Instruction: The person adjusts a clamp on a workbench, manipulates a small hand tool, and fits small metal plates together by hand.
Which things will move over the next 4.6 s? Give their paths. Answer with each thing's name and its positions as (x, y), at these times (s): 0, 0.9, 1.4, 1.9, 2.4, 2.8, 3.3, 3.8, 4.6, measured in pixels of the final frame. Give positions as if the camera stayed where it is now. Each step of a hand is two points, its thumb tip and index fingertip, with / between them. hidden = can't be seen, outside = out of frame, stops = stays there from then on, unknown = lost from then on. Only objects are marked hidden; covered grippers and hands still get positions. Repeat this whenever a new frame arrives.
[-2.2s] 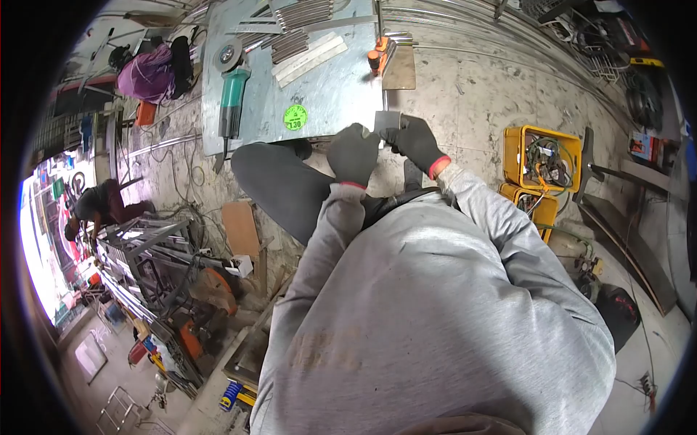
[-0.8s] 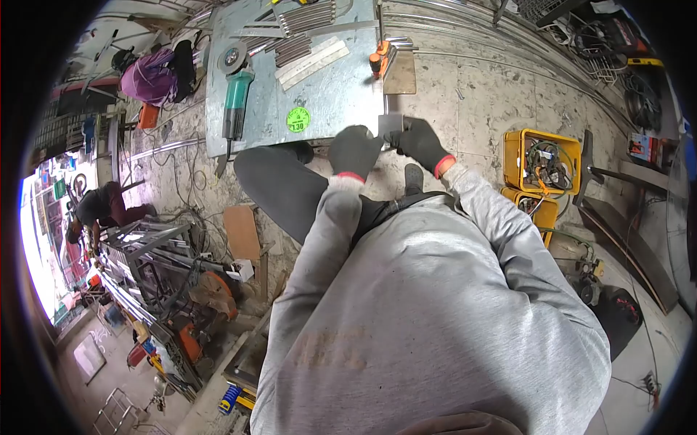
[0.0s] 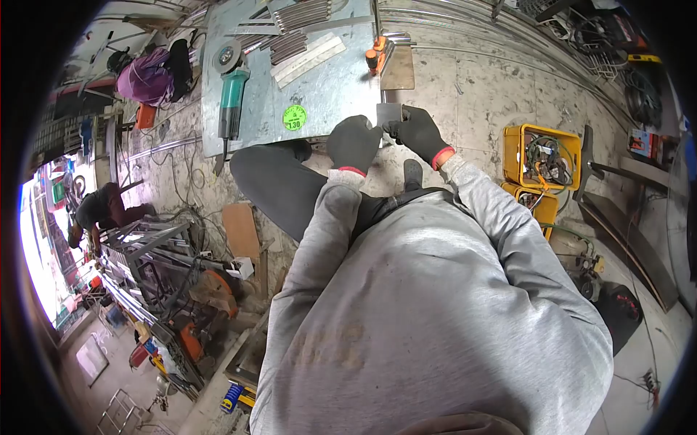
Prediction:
small gray square metal plate: (389, 114) (394, 136) (384, 127) (382, 118) (382, 130) (382, 130) (384, 118) (400, 81) (440, 126)
left hand: (378, 131)/(368, 132) (369, 159)/(356, 163) (367, 142)/(359, 152) (370, 135)/(357, 144) (368, 146)/(355, 152) (369, 142)/(357, 152) (371, 132)/(357, 144) (355, 120)/(347, 137) (348, 121)/(333, 130)
right hand: (387, 127)/(385, 121) (393, 148)/(387, 140) (382, 140)/(380, 134) (381, 132)/(380, 128) (381, 138)/(383, 132) (383, 139)/(384, 134) (384, 132)/(386, 130) (400, 93)/(399, 94) (439, 130)/(434, 132)

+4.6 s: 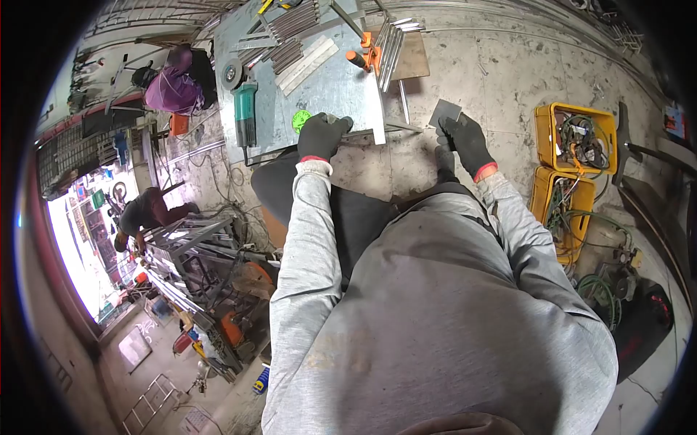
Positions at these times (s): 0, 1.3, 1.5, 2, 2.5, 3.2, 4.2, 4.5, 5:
small gray square metal plate: (444, 114) (435, 142) (414, 146) (383, 157) (382, 161) (382, 159) (384, 157) (382, 151) (384, 157)
left hand: (348, 120)/(337, 131) (350, 124)/(335, 125) (348, 126)/(333, 128) (371, 155)/(371, 159) (365, 153)/(369, 159) (369, 145)/(372, 150) stops
right hand: (444, 119)/(440, 121) (436, 145)/(431, 137) (415, 150)/(408, 146) (384, 153)/(382, 154) (390, 152)/(391, 151) (385, 143)/(386, 147) (389, 139)/(391, 141) stops

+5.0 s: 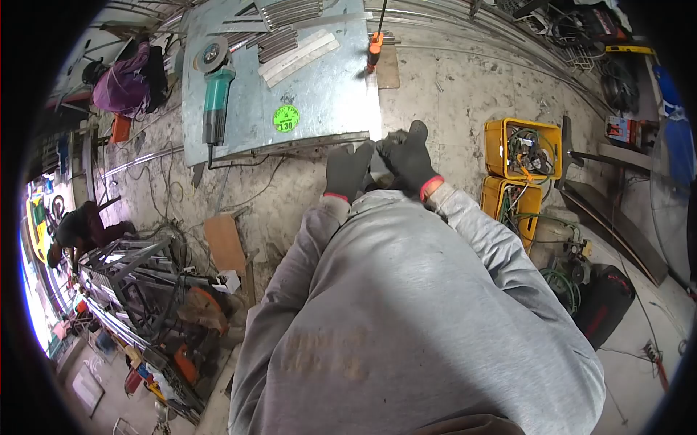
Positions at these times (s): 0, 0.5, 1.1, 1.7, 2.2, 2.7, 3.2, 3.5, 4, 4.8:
left hand: (368, 142)/(363, 158) (369, 157)/(364, 172) (370, 152)/(368, 162) (365, 147)/(360, 155) (368, 142)/(358, 157) (367, 147)/(359, 161) (367, 140)/(359, 156) (366, 144)/(361, 160) stops
right hand: (381, 141)/(383, 145) (381, 157)/(382, 160) (385, 149)/(385, 149) (381, 142)/(380, 143) (381, 137)/(381, 141) (379, 144)/(382, 144) (376, 137)/(381, 140) (377, 140)/(382, 143) stops

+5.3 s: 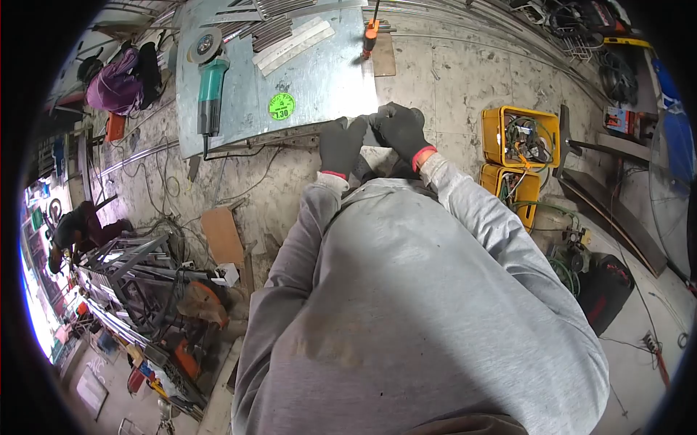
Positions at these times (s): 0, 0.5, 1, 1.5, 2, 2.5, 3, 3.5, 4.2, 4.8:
small gray square metal plate: (371, 134) (373, 145) (378, 152) (380, 148) (379, 147) (378, 141) (376, 132) (380, 150) (381, 145) (377, 130)
left hand: (364, 123)/(360, 137) (364, 132)/(358, 145) (368, 143)/(364, 152) (370, 134)/(368, 147) (370, 129)/(364, 146) (367, 128)/(363, 143) (367, 123)/(361, 142) (368, 135)/(364, 144) (369, 134)/(365, 147) (371, 129)/(364, 132)
right hand: (373, 121)/(376, 123) (375, 132)/(376, 135) (380, 142)/(379, 144) (382, 132)/(379, 134) (386, 124)/(381, 130) (387, 126)/(383, 130) (384, 120)/(379, 123) (384, 132)/(381, 134) (384, 125)/(382, 129) (388, 119)/(383, 119)

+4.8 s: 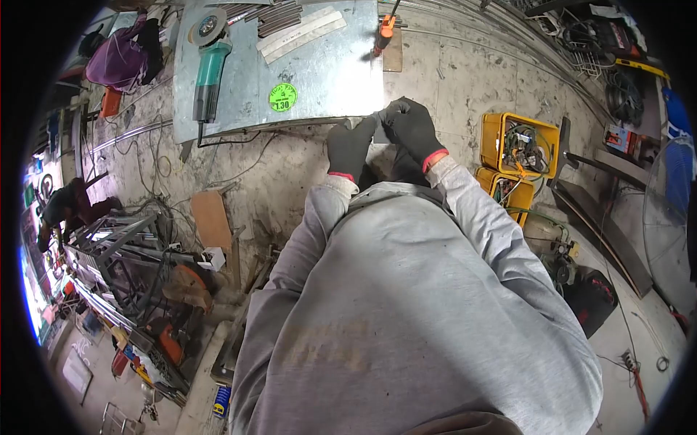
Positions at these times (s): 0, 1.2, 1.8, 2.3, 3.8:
small gray square metal plate: (380, 130) (378, 128) (385, 149) (383, 136) (382, 142)
left hand: (373, 129)/(366, 131) (380, 133)/(368, 129) (372, 141)/(370, 154) (373, 123)/(370, 137) (375, 127)/(362, 145)
right hand: (392, 120)/(387, 119) (391, 116)/(385, 118) (393, 134)/(390, 136) (389, 119)/(388, 123) (390, 122)/(390, 125)

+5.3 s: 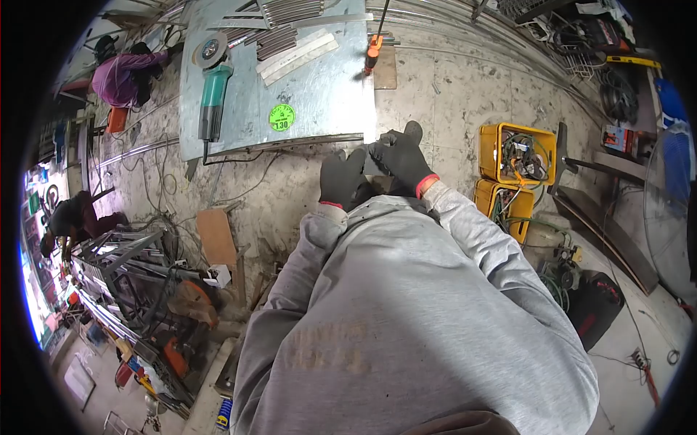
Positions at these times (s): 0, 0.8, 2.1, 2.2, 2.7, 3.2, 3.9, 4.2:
small gray square metal plate: (372, 162) (370, 151) (370, 156) (371, 162) (371, 161) (388, 168) (405, 156) (402, 158)
left hand: (362, 149)/(357, 163) (364, 143)/(355, 150) (359, 146)/(354, 154) (360, 151)/(355, 160) (360, 148)/(353, 156) (348, 162)/(355, 171) (313, 156)/(316, 167) (315, 152)/(316, 162)
right hand: (377, 146)/(379, 148) (376, 137)/(377, 140) (372, 141)/(377, 145) (369, 145)/(377, 148) (369, 143)/(378, 150) (389, 161)/(393, 168) (421, 154)/(407, 153) (414, 150)/(403, 151)

